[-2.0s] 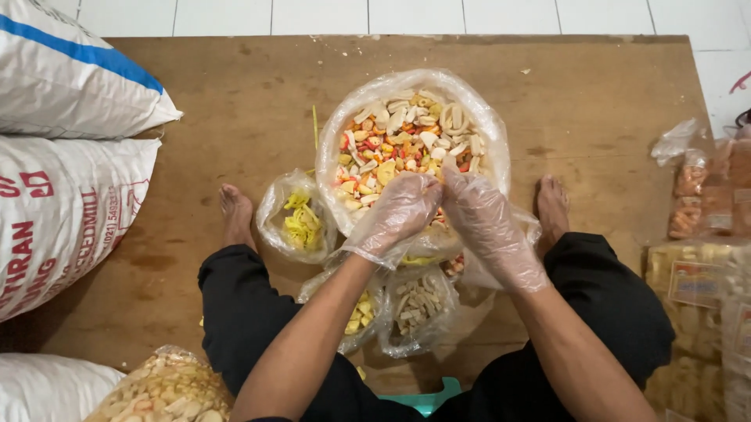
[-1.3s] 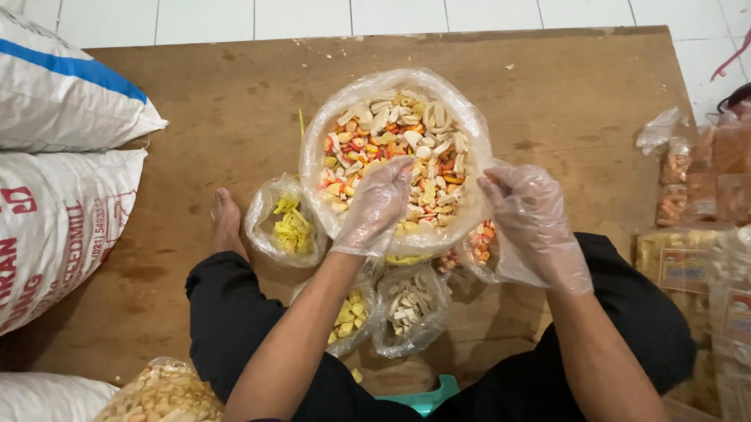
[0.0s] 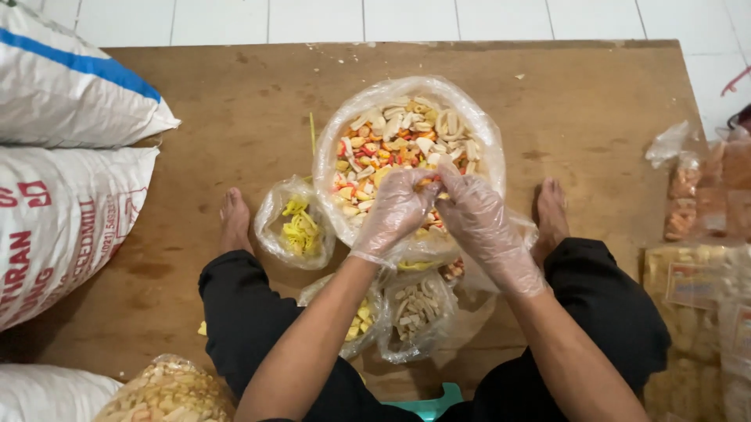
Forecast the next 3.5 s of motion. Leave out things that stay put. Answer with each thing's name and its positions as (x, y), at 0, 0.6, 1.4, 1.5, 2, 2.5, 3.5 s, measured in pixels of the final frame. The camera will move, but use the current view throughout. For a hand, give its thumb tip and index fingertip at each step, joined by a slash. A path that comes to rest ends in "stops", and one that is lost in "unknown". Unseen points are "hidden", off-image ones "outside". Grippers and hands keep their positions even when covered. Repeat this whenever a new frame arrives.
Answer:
red and orange snack piece: (427, 182) (400, 194) (462, 175) (472, 183) hidden hidden hidden
left hand: (444, 185)/(451, 179) (422, 193)/(426, 197) (408, 174)/(428, 184) (411, 171)/(432, 175) (445, 185)/(441, 174) (467, 195)/(462, 190) (463, 178)/(450, 156)
right hand: (438, 196)/(436, 164) (408, 202)/(409, 206) (494, 196)/(496, 192) (487, 199)/(492, 188) (496, 215)/(497, 196) (485, 220)/(484, 187) (488, 205)/(489, 193)

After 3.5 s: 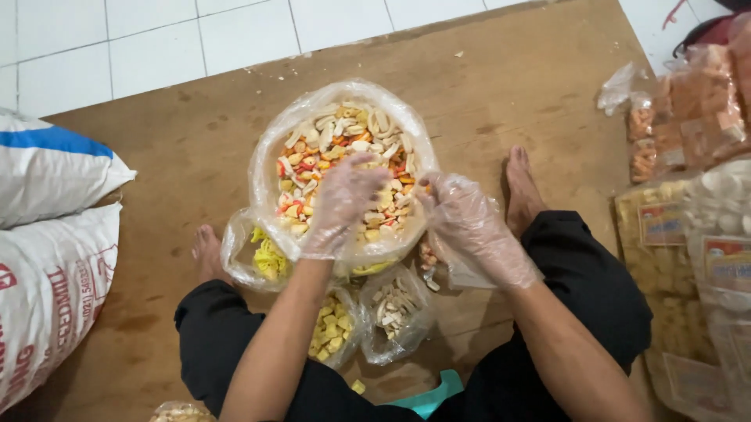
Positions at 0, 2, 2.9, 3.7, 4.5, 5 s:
orange snack piece: hidden hidden (367, 191) (330, 199) (351, 184) (366, 177)
left hand: (387, 176)/(374, 155) (404, 174)/(390, 147) (370, 211)/(357, 205) (334, 210)/(326, 215) (338, 206)/(345, 202) (342, 197)/(347, 199)
right hand: (422, 195)/(422, 183) (405, 195)/(386, 169) (356, 200)/(348, 186) (324, 206)/(315, 188) (356, 193)/(357, 174) (380, 182)/(368, 171)

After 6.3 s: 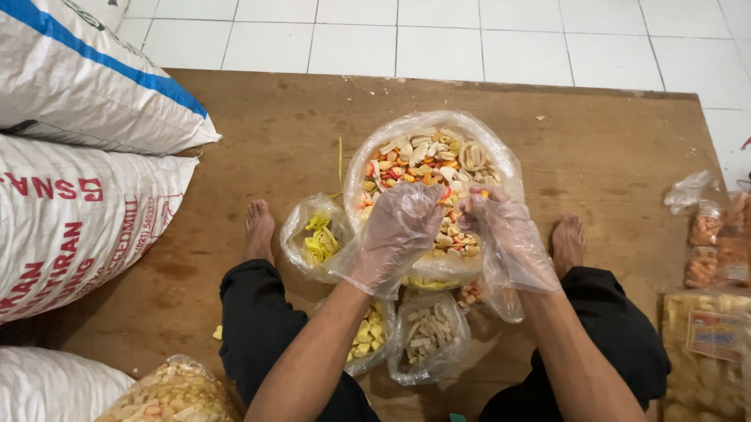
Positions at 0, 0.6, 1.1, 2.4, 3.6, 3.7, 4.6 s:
orange snack piece: (482, 195) (482, 197) hidden (480, 209) (486, 202) (496, 203) (577, 242)
right hand: (471, 200)/(471, 190) (468, 199)/(466, 193) (484, 194)/(475, 187) (485, 194)/(460, 200) (473, 200)/(471, 192) (483, 200)/(478, 192) (560, 248)/(562, 233)

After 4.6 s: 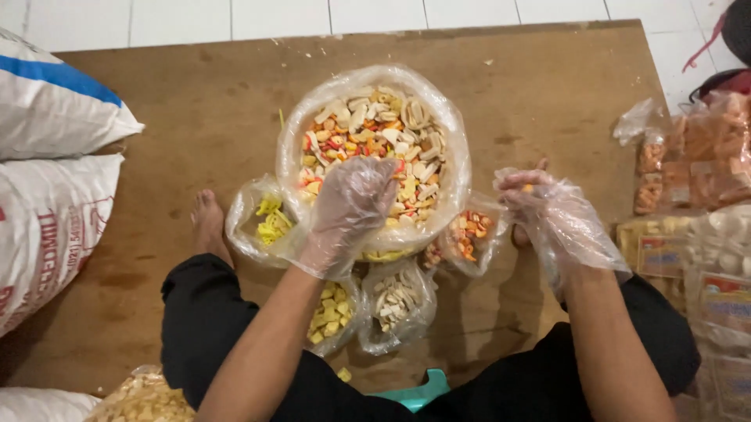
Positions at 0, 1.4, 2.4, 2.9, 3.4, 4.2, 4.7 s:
red and white snack piece: hidden hidden (422, 177) (414, 174) (423, 181) (450, 168) (508, 176)
left hand: (393, 188)/(387, 186) (411, 219)/(395, 210) (398, 202)/(417, 180) (403, 218)/(397, 212) (403, 211)/(390, 207) (398, 201)/(384, 203) (379, 221)/(367, 213)
right hand: (512, 197)/(512, 181) (399, 201)/(392, 183) (425, 178)/(419, 163) (414, 172)/(418, 187) (423, 166)/(423, 188) (503, 152)/(458, 152) (484, 185)/(487, 173)

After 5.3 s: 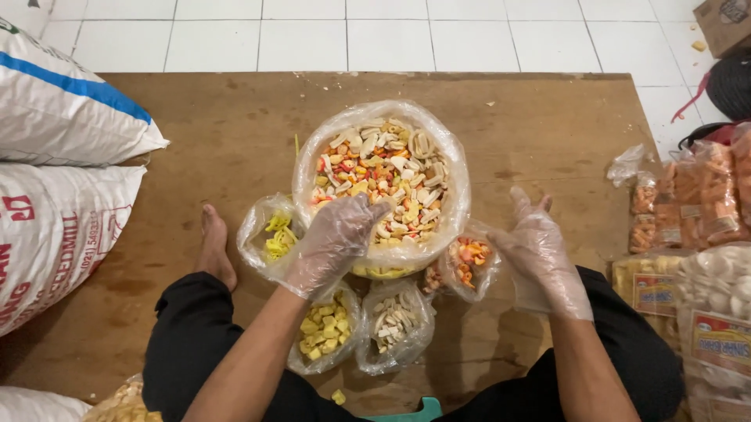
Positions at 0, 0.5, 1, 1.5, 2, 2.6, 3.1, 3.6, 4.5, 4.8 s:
left hand: (360, 224)/(390, 207) (413, 213)/(412, 213) (395, 191)/(392, 194) (382, 186)/(381, 184) (394, 205)/(392, 199) (304, 140)/(324, 149) (368, 193)/(358, 177) (361, 188)/(363, 190) (320, 242)/(334, 212) (328, 296)/(330, 296)
right hand: (485, 234)/(510, 190) (405, 240)/(409, 198) (387, 200)/(387, 179) (388, 201)/(396, 206) (374, 218)/(379, 212) (415, 203)/(430, 207) (469, 190)/(471, 208) (513, 234)/(520, 212) (462, 221)/(462, 205) (470, 221)/(473, 209)

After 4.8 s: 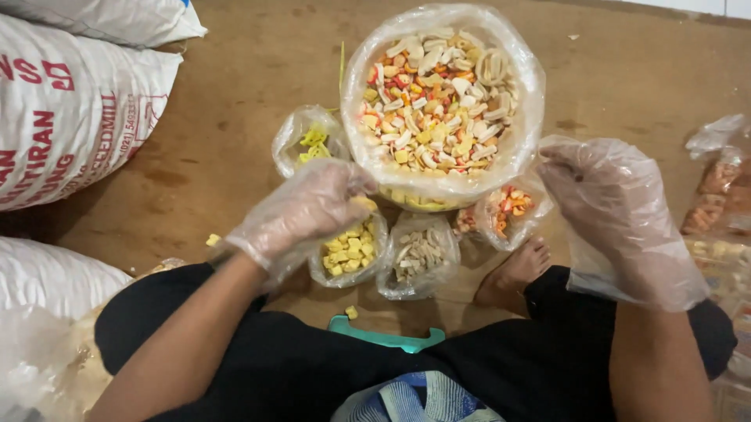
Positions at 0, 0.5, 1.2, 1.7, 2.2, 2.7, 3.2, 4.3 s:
left hand: (369, 213)/(370, 214) (400, 194)/(405, 180) (422, 147)/(424, 150) (434, 147)/(436, 144) (433, 129)/(428, 112) (355, 235)/(364, 228) (363, 218)/(373, 220) (389, 152)/(389, 160)
right hand: (538, 160)/(544, 146) (503, 135)/(500, 129) (460, 141)/(463, 145) (451, 132)/(459, 124) (424, 146)/(433, 121) (469, 147)/(472, 130) (464, 145)/(476, 141) (439, 160)/(451, 151)

